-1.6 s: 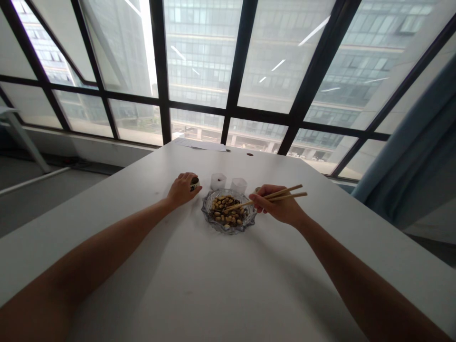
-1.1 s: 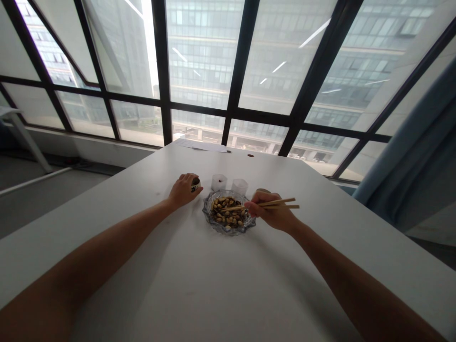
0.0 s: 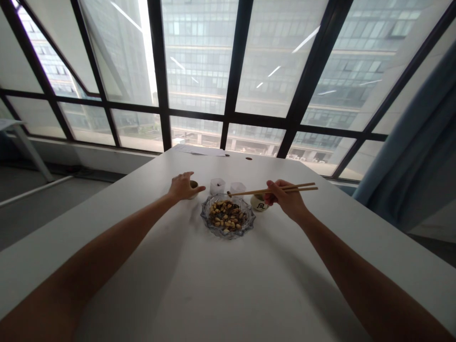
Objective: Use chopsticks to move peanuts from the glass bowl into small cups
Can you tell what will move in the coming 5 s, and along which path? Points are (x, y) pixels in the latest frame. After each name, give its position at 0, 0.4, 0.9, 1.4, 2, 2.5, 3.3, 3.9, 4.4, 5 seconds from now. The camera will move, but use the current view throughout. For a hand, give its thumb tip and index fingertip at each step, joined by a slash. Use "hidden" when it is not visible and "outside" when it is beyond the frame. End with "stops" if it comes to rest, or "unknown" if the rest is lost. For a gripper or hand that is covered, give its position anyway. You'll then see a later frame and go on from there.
pair of wooden chopsticks: (274, 190) (281, 187) (253, 189) (266, 196) (265, 199) (269, 198) (266, 199) (262, 208) (267, 207) (272, 203)
left hand: (204, 188)/(194, 174) (221, 188)/(220, 171) (223, 189)/(226, 170) (221, 187)/(216, 174) (198, 192)/(192, 180) (198, 192)/(192, 181) (198, 193)/(192, 180) (200, 198)/(197, 180) (201, 201)/(201, 182) (207, 187)/(201, 174)
right hand: (267, 181)/(272, 193) (276, 176)/(279, 188) (240, 185)/(244, 191) (255, 184)/(256, 200) (260, 186)/(256, 200) (263, 186)/(258, 201) (268, 181)/(263, 197) (266, 193)/(261, 207) (274, 194)/(267, 205) (280, 189)/(270, 201)

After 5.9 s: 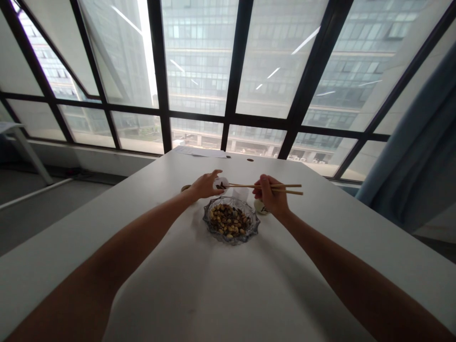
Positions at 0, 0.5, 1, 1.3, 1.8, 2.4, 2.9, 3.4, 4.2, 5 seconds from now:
pair of wooden chopsticks: (264, 187) (266, 204) (276, 207) (305, 206) (329, 214) (320, 213) (328, 207) (266, 198) (271, 196) (257, 200)
green ceramic cup with black characters: (185, 189) (189, 192) (191, 194) (190, 194) (190, 194) (190, 194) (190, 194) (190, 194) (191, 193) (195, 194)
green ceramic cup with black characters: (261, 206) (261, 206) (261, 206) (261, 206) (269, 204) (272, 206) (263, 207) stops
left hand: (222, 191)/(222, 172) (212, 192)/(208, 180) (199, 196)/(197, 185) (216, 191)/(214, 182) (266, 216)/(261, 199) (264, 216)/(267, 197) (253, 203)/(255, 188) (201, 189)/(199, 182) (200, 197)/(191, 184) (203, 202)/(196, 183)
right hand: (261, 175)/(255, 187) (255, 193)/(257, 208) (267, 193)/(263, 207) (308, 189)/(296, 203) (323, 201)/(313, 211) (306, 203)/(305, 216) (322, 186)/(306, 205) (256, 185)/(256, 201) (271, 178)/(266, 195) (255, 187)/(248, 198)

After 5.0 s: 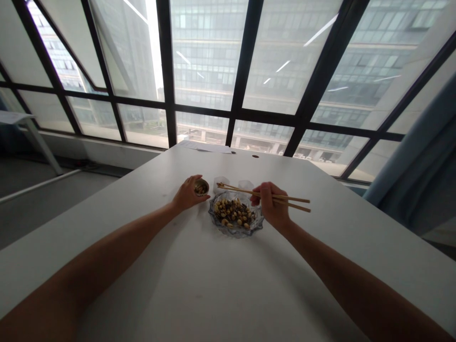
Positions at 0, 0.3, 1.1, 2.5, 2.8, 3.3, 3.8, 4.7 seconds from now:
pair of wooden chopsticks: (264, 195) (235, 185) (272, 192) (282, 202) (281, 202) (282, 199) (292, 200) (303, 188)
left hand: (208, 196)/(202, 177) (209, 198)/(203, 176) (208, 194)/(201, 178) (207, 192)/(201, 178) (208, 192)/(201, 178) (206, 192)/(199, 178) (221, 187)/(215, 172) (233, 182)/(225, 168)
right hand: (263, 182)/(254, 193) (224, 174)/(227, 186) (262, 180)/(262, 195) (262, 194)/(272, 210) (263, 192)/(272, 208) (276, 182)/(278, 198) (285, 188)/(281, 201) (302, 171)/(298, 186)

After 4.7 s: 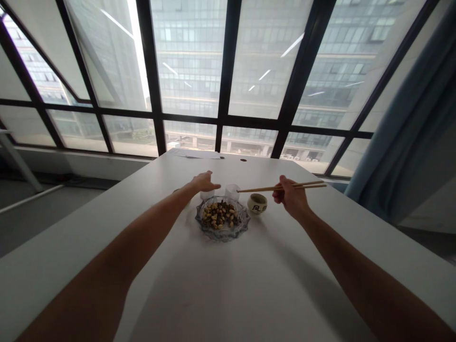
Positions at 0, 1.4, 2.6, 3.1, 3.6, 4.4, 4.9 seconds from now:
pair of wooden chopsticks: (282, 188) (310, 183) (259, 203) (246, 217) (249, 209) (260, 209) (271, 196)
left hand: (220, 187)/(212, 174) (256, 205)/(255, 188) (195, 190)/(189, 184) (195, 191)/(189, 185) (196, 195)/(188, 185) (193, 204)/(187, 187) (194, 195)/(184, 184)
right hand: (280, 172)/(278, 187) (311, 167)/(298, 186) (252, 191)/(249, 205) (235, 211)/(238, 222) (245, 197)/(243, 209) (255, 197)/(249, 206) (273, 183)/(266, 194)

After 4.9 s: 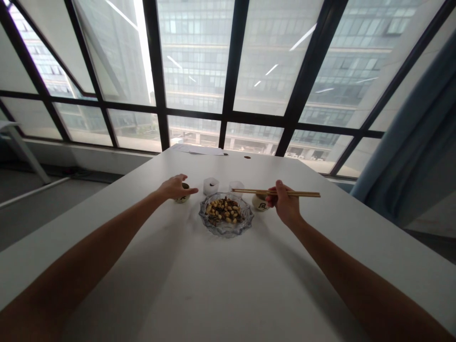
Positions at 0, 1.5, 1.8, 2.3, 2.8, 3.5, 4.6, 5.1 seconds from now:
pair of wooden chopsticks: (276, 193) (267, 196) (267, 201) (270, 207) (264, 213) (260, 216) (261, 231) (261, 229)
left hand: (197, 190)/(188, 180) (217, 188)/(211, 173) (200, 189)/(195, 177) (189, 195)/(183, 182) (189, 195)/(184, 182) (189, 196)/(184, 182) (190, 197)/(182, 183) (191, 201)/(184, 184)
right hand: (279, 180)/(271, 192) (256, 185)/(256, 200) (255, 192)/(256, 206) (260, 196)/(258, 208) (256, 201)/(251, 213) (246, 208)/(247, 219) (250, 225)/(247, 227) (251, 222)/(247, 226)

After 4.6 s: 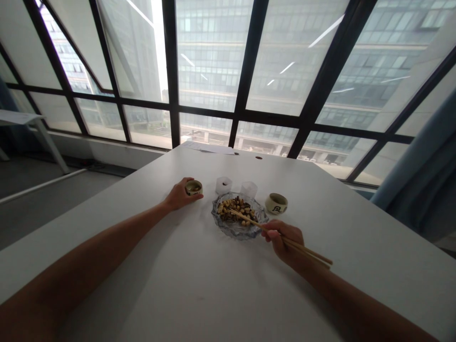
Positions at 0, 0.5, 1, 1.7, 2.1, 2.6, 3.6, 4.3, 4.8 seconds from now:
pair of wooden chopsticks: (279, 237) (278, 234) (280, 230) (351, 192) (347, 196) (349, 193) (290, 199) (286, 208) (294, 197)
left hand: (202, 196)/(194, 181) (203, 199)/(196, 182) (200, 191)/(194, 181) (279, 217)/(274, 198) (274, 217)/(281, 196) (271, 207)/(270, 188) (206, 185)/(202, 180) stops
right hand: (267, 229)/(262, 231) (268, 227)/(262, 230) (272, 221)/(266, 226) (349, 177)/(334, 191) (335, 183)/(325, 197) (362, 172)/(330, 192) (275, 188)/(278, 205) (263, 203)/(278, 217) (273, 189)/(282, 205)

